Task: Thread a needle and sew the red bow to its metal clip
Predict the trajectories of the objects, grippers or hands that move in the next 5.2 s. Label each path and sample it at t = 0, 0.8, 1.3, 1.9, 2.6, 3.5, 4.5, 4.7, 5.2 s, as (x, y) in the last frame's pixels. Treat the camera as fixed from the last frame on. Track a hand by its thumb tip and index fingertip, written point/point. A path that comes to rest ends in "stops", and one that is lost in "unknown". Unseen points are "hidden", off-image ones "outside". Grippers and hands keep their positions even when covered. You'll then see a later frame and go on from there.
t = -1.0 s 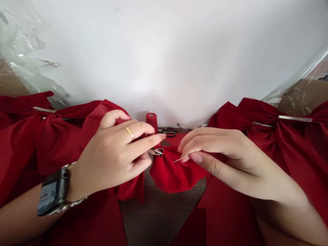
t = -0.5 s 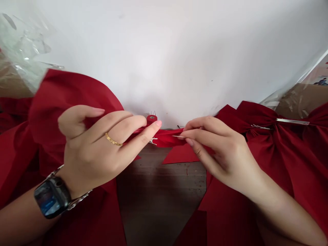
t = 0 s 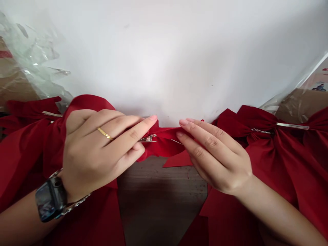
red fabric bow with metal clip: (150, 141) (159, 181) (160, 181) (159, 156) (159, 175) (158, 189) (154, 173) (153, 170) (152, 171)
sewing needle: (177, 142) (176, 147) (180, 145) (190, 139) (179, 161) (183, 188) (167, 150) (168, 149) (168, 160)
left hand: (136, 135)/(153, 121) (145, 170)/(163, 176) (172, 184)/(174, 169) (163, 151)/(153, 156) (176, 156)/(171, 164) (171, 170)/(165, 174) (161, 154)/(160, 143) (160, 151)/(161, 144) (161, 151)/(163, 154)
right hand: (188, 149)/(181, 138) (190, 147)/(180, 149) (190, 144)/(180, 146) (199, 138)/(189, 141) (185, 153)/(182, 150) (185, 165)/(185, 166) (173, 149)/(174, 154) (174, 147)/(175, 153) (172, 156)/(174, 163)

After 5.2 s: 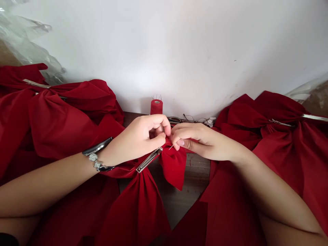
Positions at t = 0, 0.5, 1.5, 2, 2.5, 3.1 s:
red fabric bow with metal clip: (153, 157) (151, 159) (151, 162) (159, 148) (156, 151) (157, 131)
sewing needle: (172, 146) (172, 147) (168, 149) (166, 150) (163, 153) (166, 126)
left hand: (164, 136)/(167, 139) (161, 142)/(169, 149) (154, 179)/(151, 170) (165, 154)/(159, 149) (163, 164)/(148, 152) (163, 134)/(148, 140)
right hand: (178, 143)/(179, 151) (180, 142)/(178, 152) (172, 138)/(174, 150) (173, 146)/(169, 153) (170, 149)/(166, 158) (170, 125)/(166, 130)

